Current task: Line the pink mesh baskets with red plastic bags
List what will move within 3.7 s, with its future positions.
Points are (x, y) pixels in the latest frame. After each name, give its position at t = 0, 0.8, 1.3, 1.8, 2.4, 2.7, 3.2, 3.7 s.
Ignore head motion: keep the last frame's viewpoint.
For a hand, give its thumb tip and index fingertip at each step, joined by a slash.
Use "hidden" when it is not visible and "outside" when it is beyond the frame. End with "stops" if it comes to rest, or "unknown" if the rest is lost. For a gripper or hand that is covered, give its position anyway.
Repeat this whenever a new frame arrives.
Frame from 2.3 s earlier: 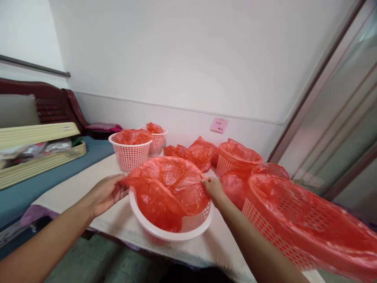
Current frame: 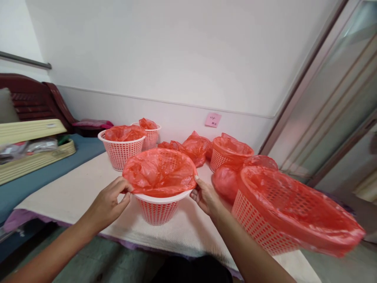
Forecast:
left hand: (129, 193)/(131, 194) (136, 208)/(141, 194) (138, 194)/(139, 182) (138, 207)/(142, 203) (146, 203)/(146, 200) (158, 200)/(156, 197) (155, 200)/(153, 201) (152, 231)/(155, 235)
right hand: (194, 176)/(192, 180) (189, 189)/(191, 188) (187, 191)/(188, 191) (187, 192)/(189, 191) (185, 192)/(188, 194) (185, 195)/(187, 197) (189, 192)/(183, 188) (178, 204)/(174, 202)

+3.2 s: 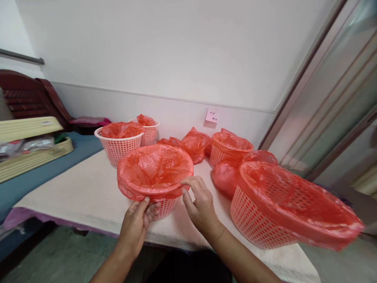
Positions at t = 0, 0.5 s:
left hand: (152, 197)/(150, 198) (149, 228)/(153, 232)
right hand: (185, 188)/(180, 184) (176, 201)/(171, 198)

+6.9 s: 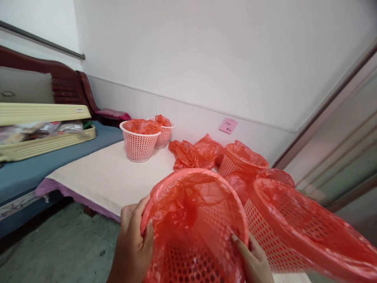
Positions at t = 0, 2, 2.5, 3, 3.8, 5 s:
pink mesh basket: (191, 230) (187, 219) (179, 212) (180, 197) (162, 183) (166, 184)
red plastic bag: (192, 225) (187, 216) (179, 209) (180, 194) (165, 170) (168, 169)
left hand: (148, 217)/(147, 197) (159, 219)/(159, 210) (155, 211)/(156, 204) (155, 186)/(157, 183) (132, 180)/(135, 180) (163, 184)/(156, 191)

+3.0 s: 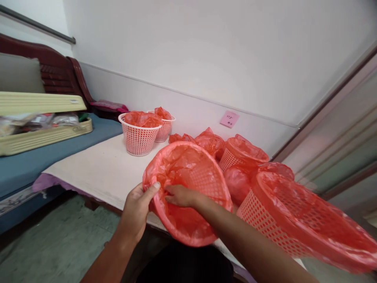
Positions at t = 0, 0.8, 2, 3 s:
pink mesh basket: (187, 193) (168, 178) (172, 179) (176, 179)
red plastic bag: (187, 189) (171, 165) (174, 164) (175, 163)
left hand: (163, 182)/(164, 178) (136, 176)/(139, 175) (170, 180)/(162, 187) (169, 186)/(157, 184)
right hand: (162, 199)/(162, 199) (171, 195)/(178, 195) (170, 194)/(173, 189) (217, 184)/(217, 173)

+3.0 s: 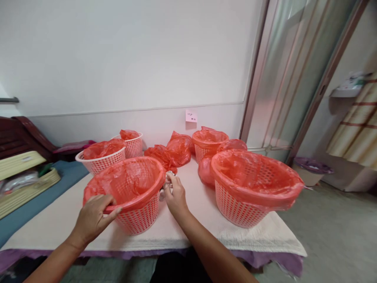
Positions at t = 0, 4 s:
pink mesh basket: (131, 197) (172, 167)
red plastic bag: (125, 182) (162, 156)
left hand: (120, 207)/(111, 210) (157, 173)/(157, 171)
right hand: (167, 185)/(165, 175) (172, 208)/(170, 203)

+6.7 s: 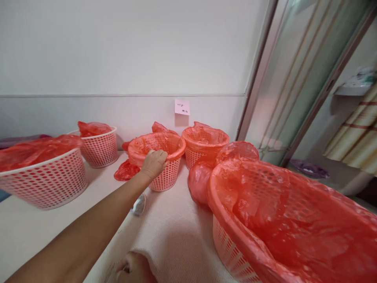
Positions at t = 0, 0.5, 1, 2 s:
left hand: (169, 161)/(166, 157) (134, 222)/(137, 211) (102, 257)/(105, 256) (93, 265)/(99, 262)
right hand: (124, 279)/(118, 273) (127, 268)/(125, 266) (129, 253)/(126, 252) (123, 242)/(124, 244)

